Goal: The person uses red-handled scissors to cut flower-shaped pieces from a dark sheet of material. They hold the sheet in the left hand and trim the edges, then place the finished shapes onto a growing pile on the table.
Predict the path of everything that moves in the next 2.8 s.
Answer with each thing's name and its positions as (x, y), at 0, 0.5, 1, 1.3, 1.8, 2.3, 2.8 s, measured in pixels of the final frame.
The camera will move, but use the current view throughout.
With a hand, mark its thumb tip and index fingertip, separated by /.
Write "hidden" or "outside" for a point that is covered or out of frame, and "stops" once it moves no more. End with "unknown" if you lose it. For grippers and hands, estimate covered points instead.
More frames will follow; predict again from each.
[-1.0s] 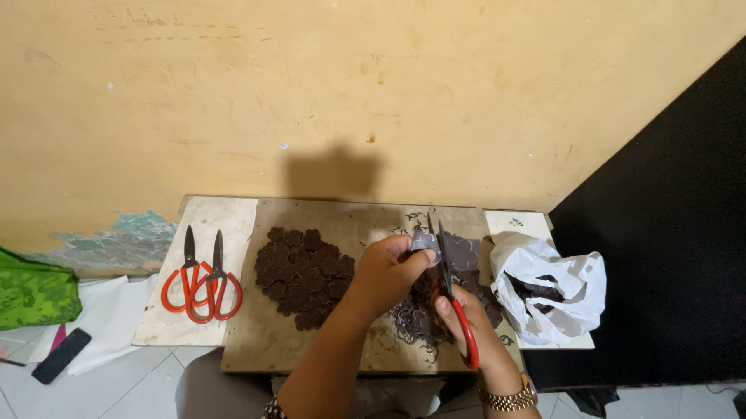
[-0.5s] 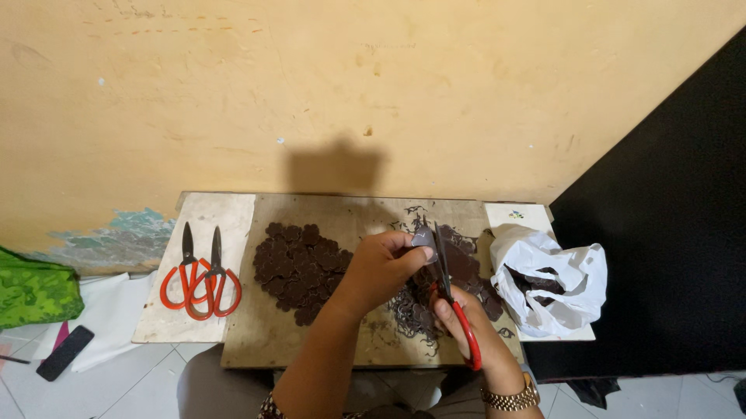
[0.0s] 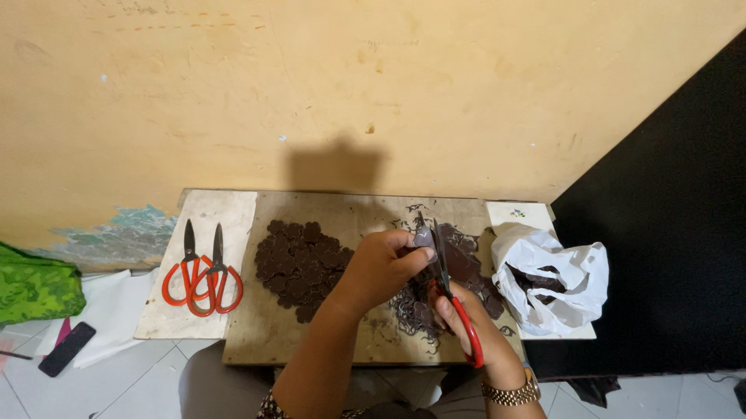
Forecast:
small dark brown sheet piece with flower outline: (423, 242) (424, 242) (432, 248) (429, 251) (442, 260) stops
left hand: (426, 256)/(419, 263) (427, 254)/(424, 258) (437, 262)/(436, 265) (432, 258)/(427, 251) (442, 264)/(438, 268) (444, 263)/(444, 268) (440, 264)/(437, 267)
right hand: (438, 298)/(436, 313) (437, 297)/(438, 311) (446, 303)/(428, 297) (443, 306)/(437, 315) (455, 308)/(428, 301) (458, 298)/(430, 297) (451, 301)/(430, 290)

